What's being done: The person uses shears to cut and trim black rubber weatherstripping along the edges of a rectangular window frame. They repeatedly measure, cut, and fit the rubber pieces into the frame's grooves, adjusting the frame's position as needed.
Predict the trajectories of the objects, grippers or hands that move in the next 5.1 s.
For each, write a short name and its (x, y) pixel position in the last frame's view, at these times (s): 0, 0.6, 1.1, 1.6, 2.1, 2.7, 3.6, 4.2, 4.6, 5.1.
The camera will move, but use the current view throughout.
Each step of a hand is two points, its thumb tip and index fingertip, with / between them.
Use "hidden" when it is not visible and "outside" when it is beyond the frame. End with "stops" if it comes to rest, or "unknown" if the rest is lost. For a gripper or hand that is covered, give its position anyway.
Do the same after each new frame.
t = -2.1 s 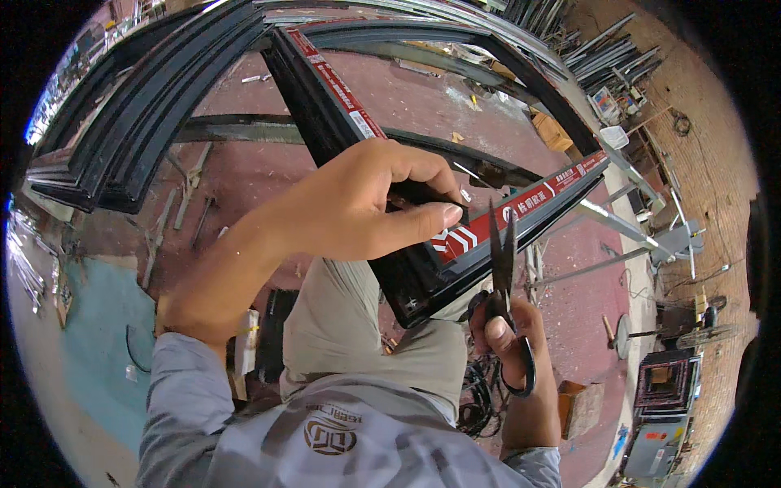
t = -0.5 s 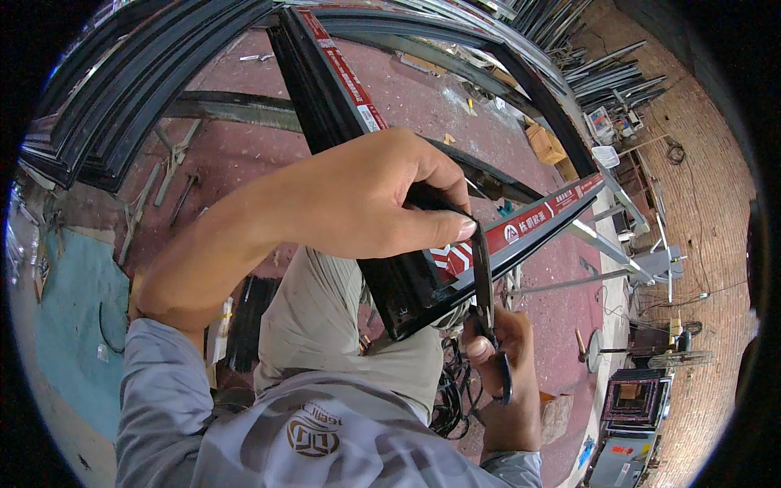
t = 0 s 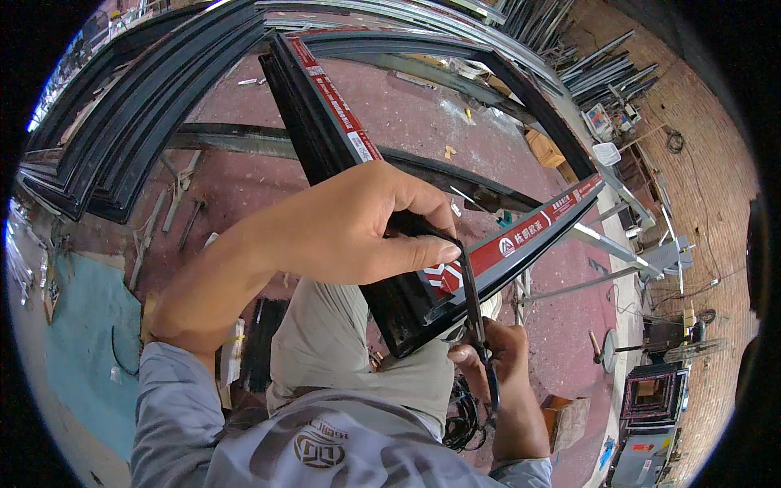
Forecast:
black-handled shears: (478, 334) (503, 331) (575, 251) (550, 223) (546, 223) (545, 226) (544, 223) (539, 220) (541, 226) (565, 216)
black window frame with red tape: (430, 177) (430, 177) (430, 177) (420, 197) (418, 200) (419, 199) (424, 193) (431, 161) (427, 146) (435, 131)
black rubber weatherstrip: (425, 229) (401, 264) (403, 268) (407, 277) (408, 277) (400, 258) (402, 264) hidden hidden hidden
left hand: (441, 261)/(438, 251) (412, 295)/(421, 275) (409, 300)/(421, 283) (411, 300)/(419, 284) (410, 305)/(418, 285) (410, 300)/(439, 246) (369, 229)/(392, 181) (332, 136)/(348, 96) (437, 319)/(438, 247) (407, 312)/(417, 243)
right hand: (446, 355)/(466, 354) (481, 350)/(481, 353) (529, 256)/(551, 260) (519, 251)/(537, 212) (519, 254)/(532, 209) (520, 251)/(532, 211) (516, 248)/(530, 210) (516, 248)/(533, 215) (514, 250)/(536, 222) (538, 227)/(557, 209)

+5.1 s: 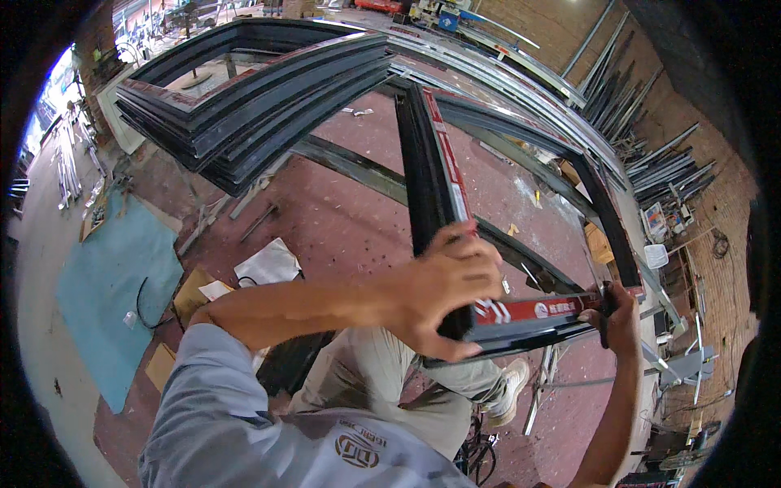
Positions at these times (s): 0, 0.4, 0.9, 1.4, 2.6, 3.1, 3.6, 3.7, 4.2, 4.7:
black-handled shears: (603, 305) (587, 309) (589, 311) (589, 313) (560, 409) (497, 438) (498, 460) (489, 468) (446, 458) (434, 425)
black window frame with red tape: (519, 213) (507, 223) (502, 221) (506, 219) (508, 212) stops
left hand: (469, 350)/(491, 298) (422, 307)/(433, 213) (421, 302)/(429, 226) (425, 301)/(423, 244) (236, 342)/(230, 342) (262, 313)/(259, 310) (316, 309)/(317, 304) (330, 311)/(331, 299) (359, 341)/(357, 305) (359, 335)/(359, 300)
right hand: (579, 311)/(597, 298) (561, 316)/(590, 307) (562, 316)/(590, 307) (565, 315)/(590, 309) (549, 387)/(546, 384) (490, 432)/(486, 431) (489, 453)/(486, 458) (478, 462)/(475, 467) (437, 455)/(431, 468) (427, 424)/(434, 431)

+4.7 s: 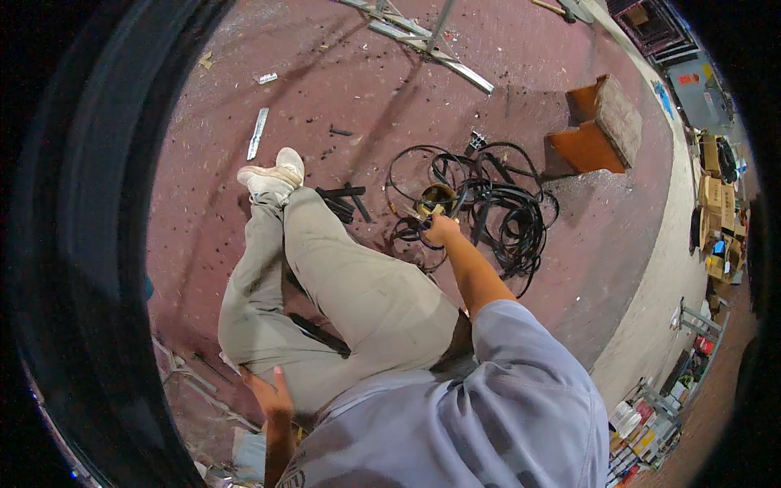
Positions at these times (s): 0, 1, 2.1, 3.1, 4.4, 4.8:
black-handled shears: (427, 221) (547, 175) (645, 247) hidden (669, 197) (672, 153)
long black rubber strip: (415, 232) (468, 176) (709, 277) (651, 194) (372, 325) (364, 322)
left hand: (277, 370)/(241, 364) (302, 331)/(267, 310) unknown
right hand: (422, 232)/(436, 220) (522, 178)/(503, 169) (644, 232)/(612, 252) unknown

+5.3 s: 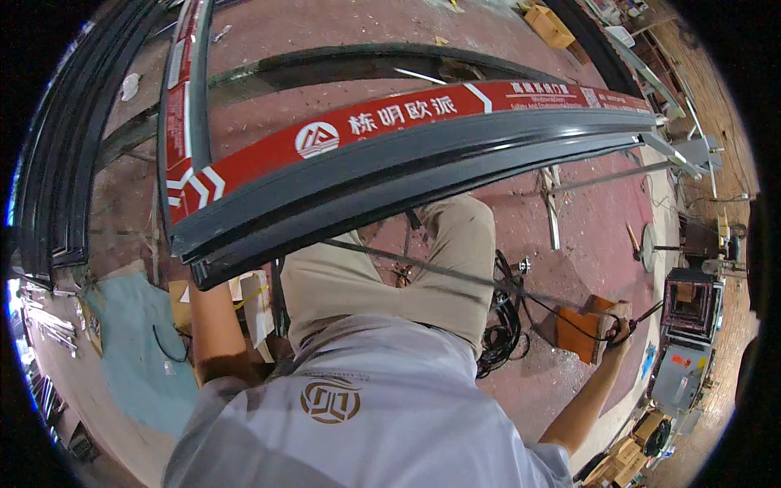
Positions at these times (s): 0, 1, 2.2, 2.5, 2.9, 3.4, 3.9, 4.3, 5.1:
black-handled shears: (630, 325) (601, 289) (559, 304) (648, 201) (614, 115) (645, 225) (500, 340) (487, 346) (483, 346)
black window frame with red tape: (390, 85) (390, 85) (390, 85) (390, 85) (391, 13) (378, 148) stops
long black rubber strip: (470, 278) (364, 287) (448, 374) (469, 337) (427, 309) (419, 324) (436, 339) (423, 343) (423, 339)
left hand: (180, 198)/(194, 183) (141, 232)/(145, 214) (400, 335)/(390, 316) (428, 261)/(418, 256) (315, 182)/(310, 166) (395, 248)/(402, 240) (449, 326)/(448, 322) (439, 330)/(440, 328) (440, 327)/(435, 329)
right hand: (618, 316)/(618, 321) (593, 286)/(593, 281) (541, 317)/(548, 308) (622, 186)/(645, 167) (580, 115)/(613, 103) (603, 226)/(615, 207) (496, 372)/(493, 355) (480, 376)/(490, 356) (472, 375)/(484, 360)

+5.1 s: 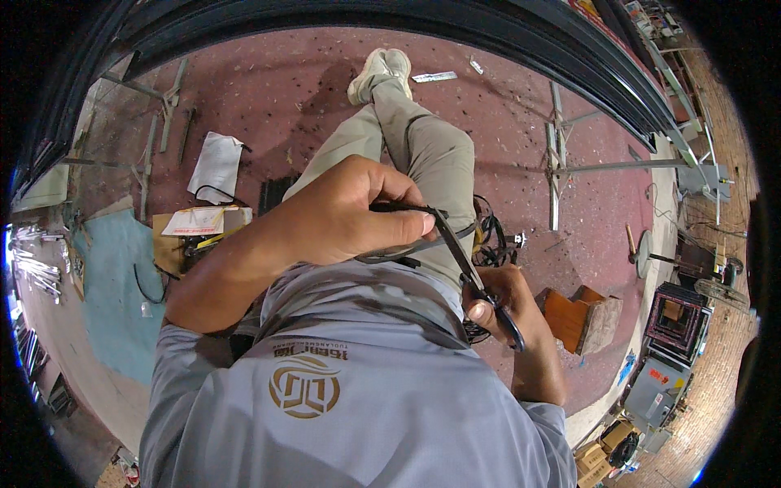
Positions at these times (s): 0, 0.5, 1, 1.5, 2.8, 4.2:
black-handled shears: (478, 283) (474, 282) (513, 244) (487, 232) (495, 231) (498, 228)
long black rubber strip: (409, 248) (409, 243) (476, 221) (483, 185) (495, 141) (498, 128)
left hand: (432, 229)/(425, 240) (433, 226)/(425, 233) (485, 209)/(495, 205) (637, 70)/(621, 55) (655, 103)/(643, 66) (651, 104)/(616, 73)
right hand: (464, 314)/(477, 305) (461, 305)/(470, 309) (468, 248)/(478, 260) (444, 232)/(464, 241) (457, 228)/(475, 238) (458, 228)/(476, 236)

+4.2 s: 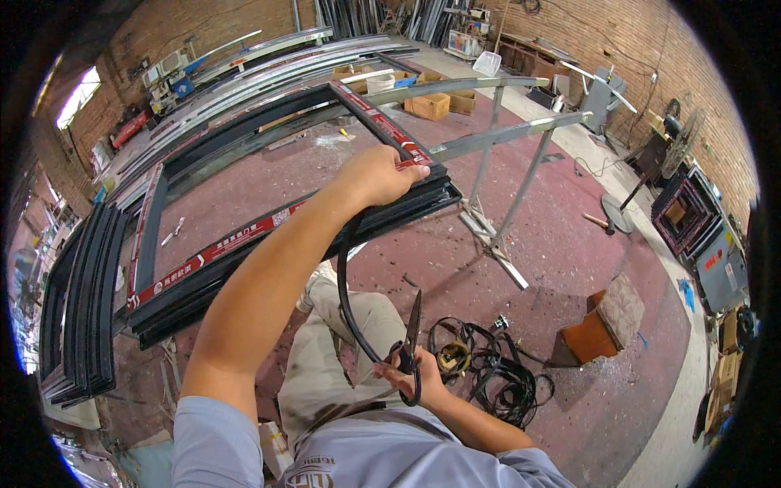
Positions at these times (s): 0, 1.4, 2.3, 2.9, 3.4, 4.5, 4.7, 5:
black-handled shears: (409, 351) (407, 336) (412, 303) (404, 301) (366, 295) (446, 285) (456, 278) (441, 301)
black window frame with red tape: (281, 189) (281, 189) (295, 186) (292, 176) (289, 176) (288, 185) (330, 168) (338, 174)
long black rubber strip: (345, 299) (289, 322) (311, 297) (307, 294) (286, 300) (347, 294) (403, 282) (402, 275)
left hand: (426, 172)/(397, 177) (389, 184)/(358, 187) (408, 167)/(377, 170) (397, 176)/(369, 179) (381, 184)/(354, 186) (286, 253)/(258, 236) (340, 224)/(306, 208) (357, 234)/(336, 211)
right hand: (380, 370)/(396, 367) (365, 354)/(384, 363) (374, 308)/(389, 323) (367, 307)/(378, 323) (329, 297)/(341, 310) (414, 279)/(426, 286) (430, 279)/(437, 284) (422, 310)/(429, 306)

